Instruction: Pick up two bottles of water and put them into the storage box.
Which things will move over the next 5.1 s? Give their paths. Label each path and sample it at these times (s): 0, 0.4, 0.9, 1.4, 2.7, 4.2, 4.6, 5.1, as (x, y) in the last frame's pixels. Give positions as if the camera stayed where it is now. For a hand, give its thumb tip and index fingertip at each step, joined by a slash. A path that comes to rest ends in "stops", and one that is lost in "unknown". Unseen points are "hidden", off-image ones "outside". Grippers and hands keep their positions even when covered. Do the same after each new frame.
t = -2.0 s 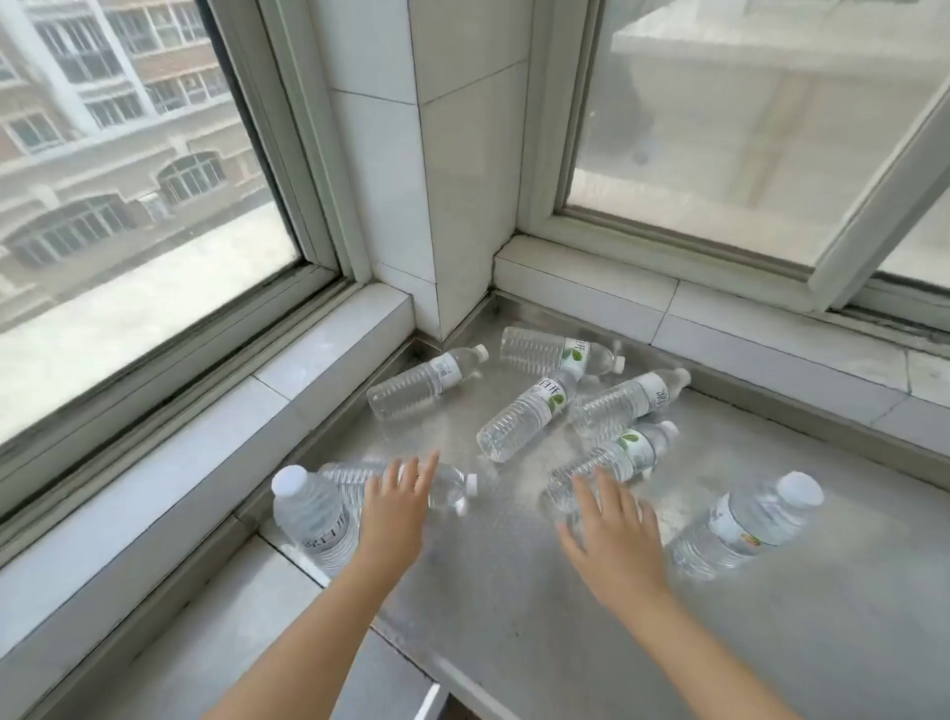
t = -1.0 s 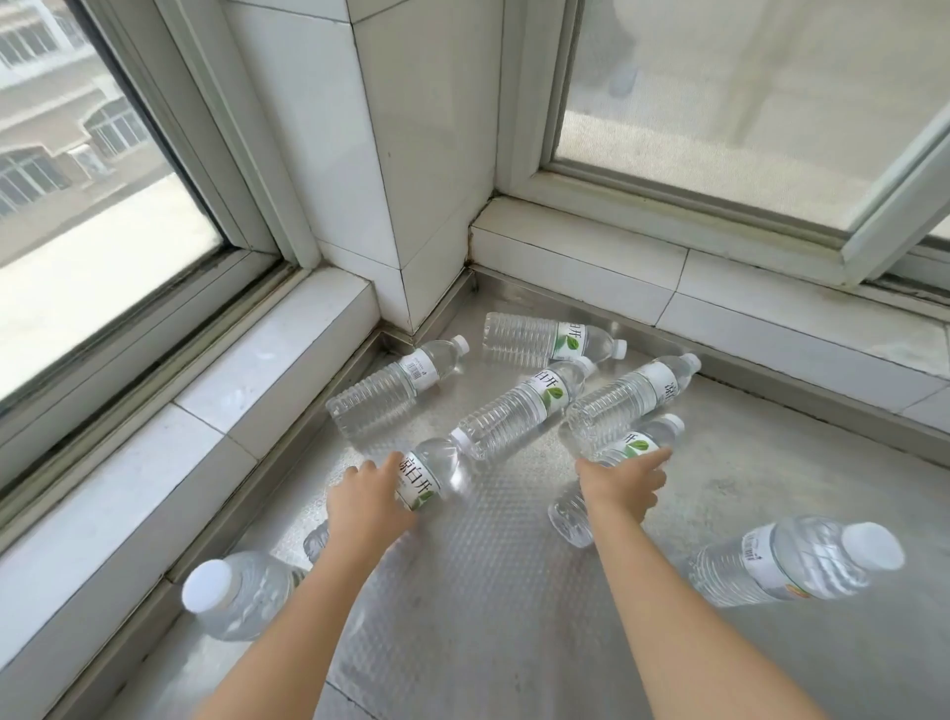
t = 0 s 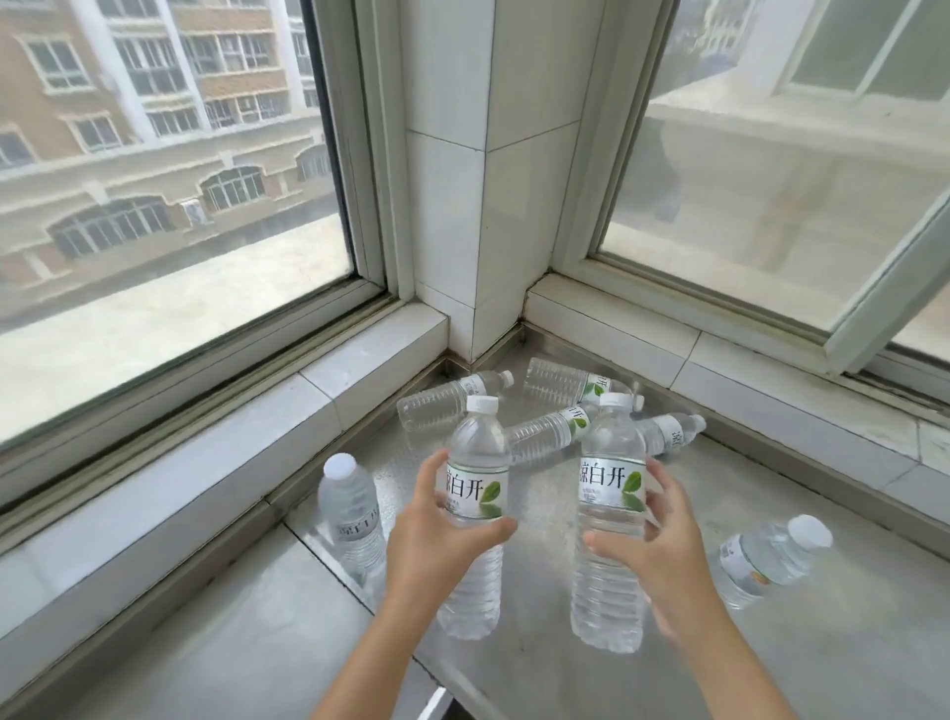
clear water bottle with green leaf label: (473, 523) outside hidden hidden hidden hidden hidden hidden
clear water bottle with green leaf label: (610, 527) outside hidden hidden hidden hidden hidden hidden
left hand: (518, 527)/(458, 449) outside/(397, 667) unknown
right hand: (585, 547)/(629, 460) outside/(584, 564) unknown

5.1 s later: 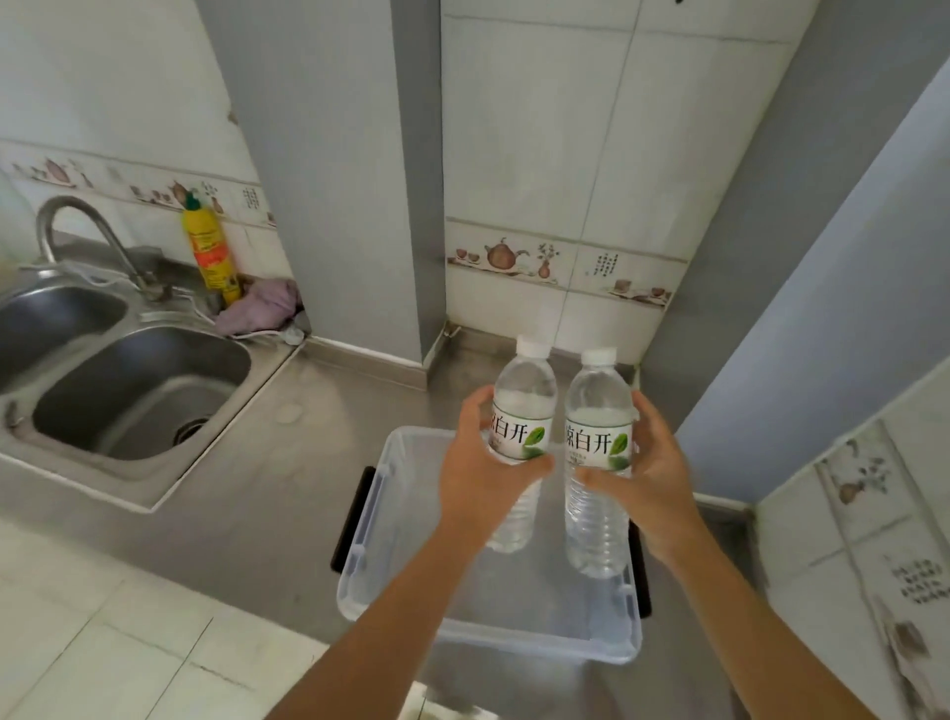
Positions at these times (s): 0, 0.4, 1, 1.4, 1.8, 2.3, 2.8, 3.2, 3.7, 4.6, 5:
clear water bottle with green leaf label: (520, 448) (526, 450) (532, 475) (533, 469) (531, 466) (531, 466) (531, 466) hidden hidden hidden hidden
left hand: (552, 466)/(501, 396) (568, 478)/(515, 422) (555, 514)/(525, 448) (542, 508)/(522, 446) (524, 495)/(488, 437) (547, 583)/(562, 505) outside unknown
right hand: (572, 481)/(616, 392) (579, 474)/(599, 405) (575, 495)/(589, 410) (579, 492)/(584, 424) (601, 477)/(615, 427) (642, 655)/(679, 605) outside unknown

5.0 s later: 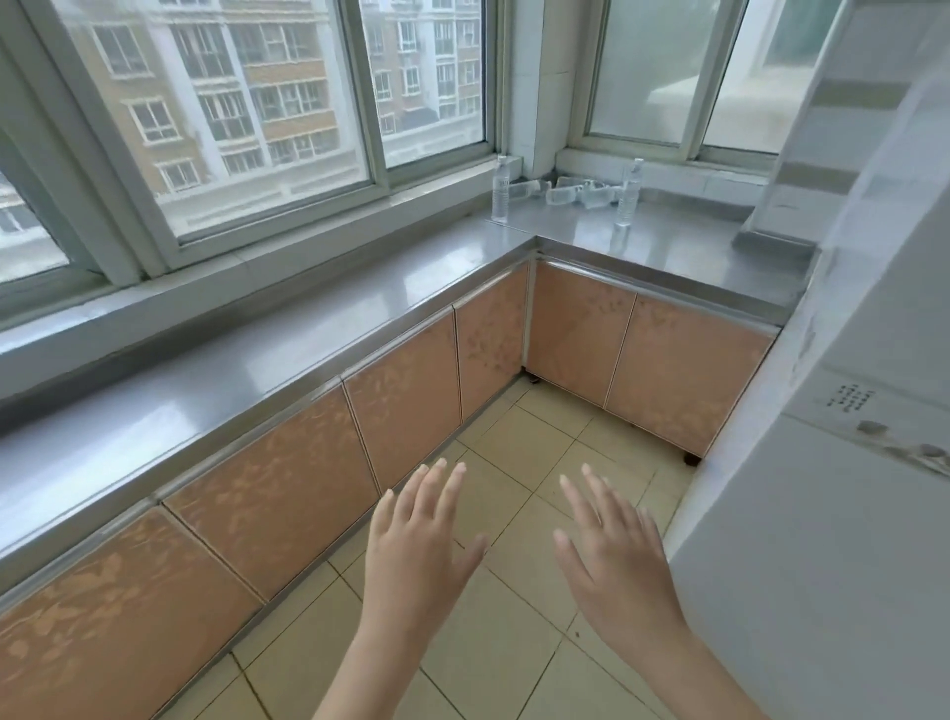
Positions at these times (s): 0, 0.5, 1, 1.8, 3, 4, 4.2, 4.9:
clear water bottle with orange-marked label: (628, 194) (628, 194) (628, 194) (628, 194) (634, 189) (634, 170) (631, 166) (582, 164)
left hand: (481, 539)/(454, 480) (494, 340)/(482, 315) (532, 244)/(527, 224) (586, 190)/(578, 181) (588, 200)/(578, 200) (579, 195)/(566, 195) (565, 196)/(552, 184) (514, 196)/(490, 179)
right hand: (564, 531)/(564, 481) (549, 326)/(558, 307) (566, 231)/(575, 222) (610, 181)/(617, 179) (621, 185)/(647, 176) (622, 173)/(642, 154) (620, 169)/(639, 148) (573, 168)/(586, 145)

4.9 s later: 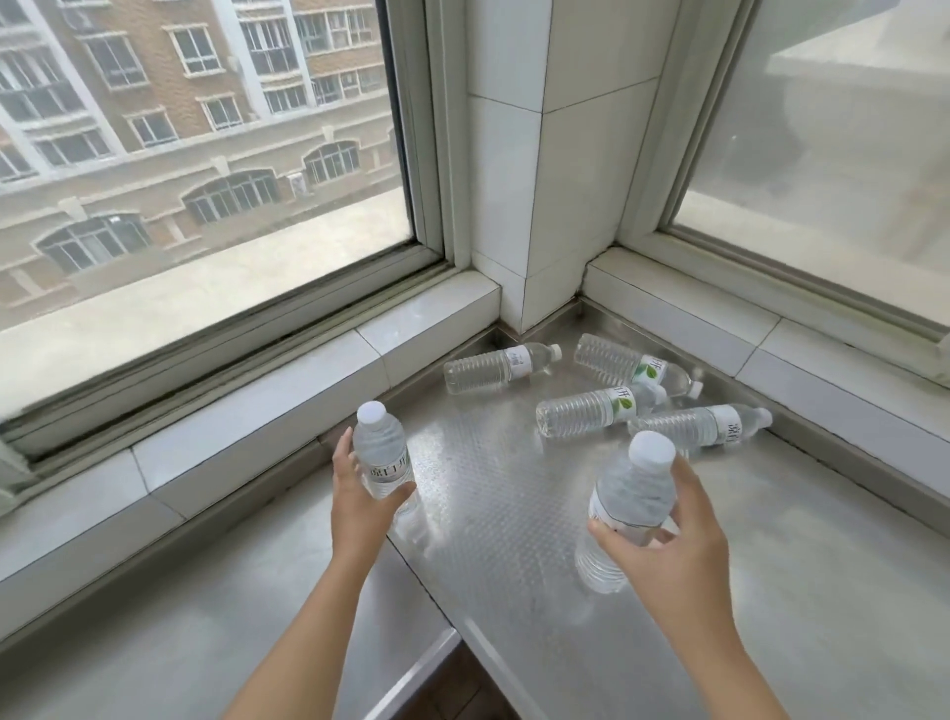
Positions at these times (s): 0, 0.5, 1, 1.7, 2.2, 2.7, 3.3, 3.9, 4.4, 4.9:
clear water bottle with orange-marked label: (625, 515) (617, 512) (752, 627) outside hidden hidden hidden hidden hidden hidden
clear water bottle with white and green label: (386, 468) (400, 459) (577, 495) outside hidden hidden hidden hidden hidden hidden
left hand: (416, 492)/(352, 433) (430, 481)/(391, 441) (604, 544)/(585, 475) outside unknown
right hand: (586, 531)/(648, 451) (580, 521)/(640, 452) (699, 619)/(815, 569) unknown

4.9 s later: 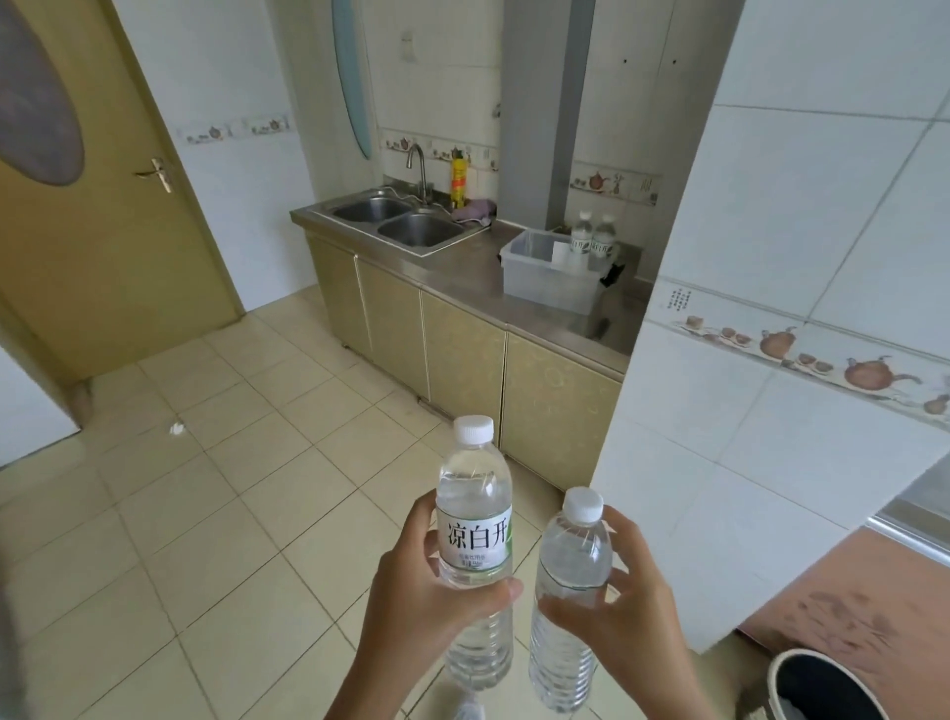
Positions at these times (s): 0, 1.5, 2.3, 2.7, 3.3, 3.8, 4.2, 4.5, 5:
clear water bottle with orange-marked label: (570, 598) (581, 203) (603, 250) (598, 257) stops
clear water bottle with white and green label: (475, 555) (543, 194) (571, 239) (569, 250) (573, 255) (572, 254) stops
left hand: (522, 598)/(466, 497) (551, 206)/(543, 188) (576, 252)/(575, 231) (574, 262)/(574, 243) (572, 269)/(573, 249) (573, 269)/(575, 248) (573, 262)/(572, 248) (568, 251)/(560, 236) (566, 228)/(572, 225)
right hand: (542, 617)/(581, 521) (566, 203)/(593, 171) (583, 239)/(616, 233) (579, 251)/(611, 238) (584, 249)/(605, 235) (581, 250)/(607, 241) (583, 247)/(607, 239) (585, 242)/(606, 234) (590, 250)/(604, 235)

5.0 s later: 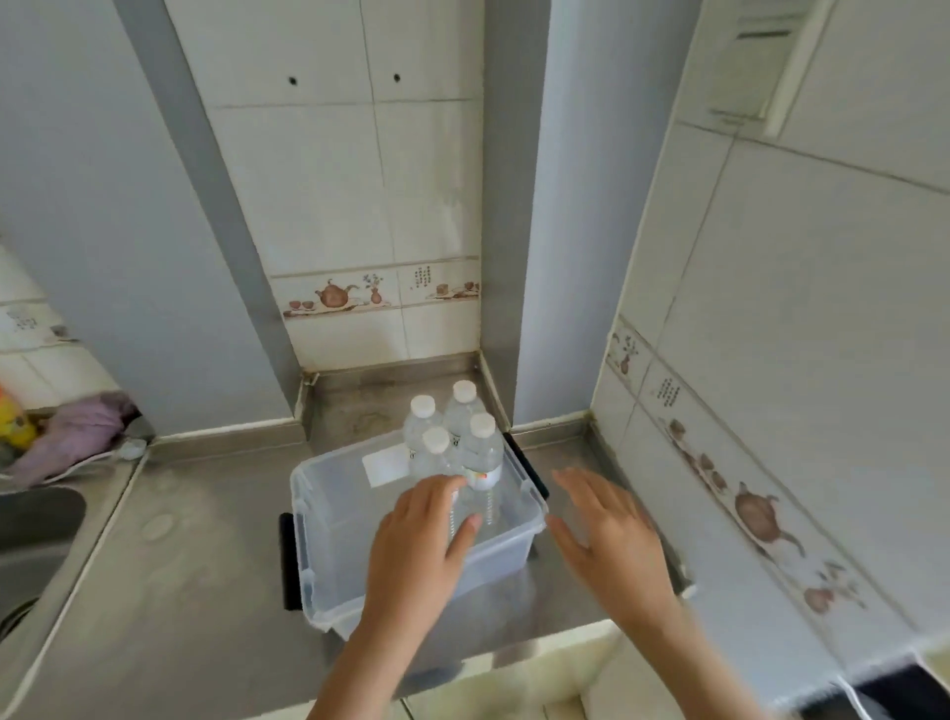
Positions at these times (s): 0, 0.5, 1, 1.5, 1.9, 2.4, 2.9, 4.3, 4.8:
left hand: (477, 514)/(466, 485) (597, 716)/(598, 652) outside unknown
right hand: (555, 527)/(560, 483) outside outside unknown

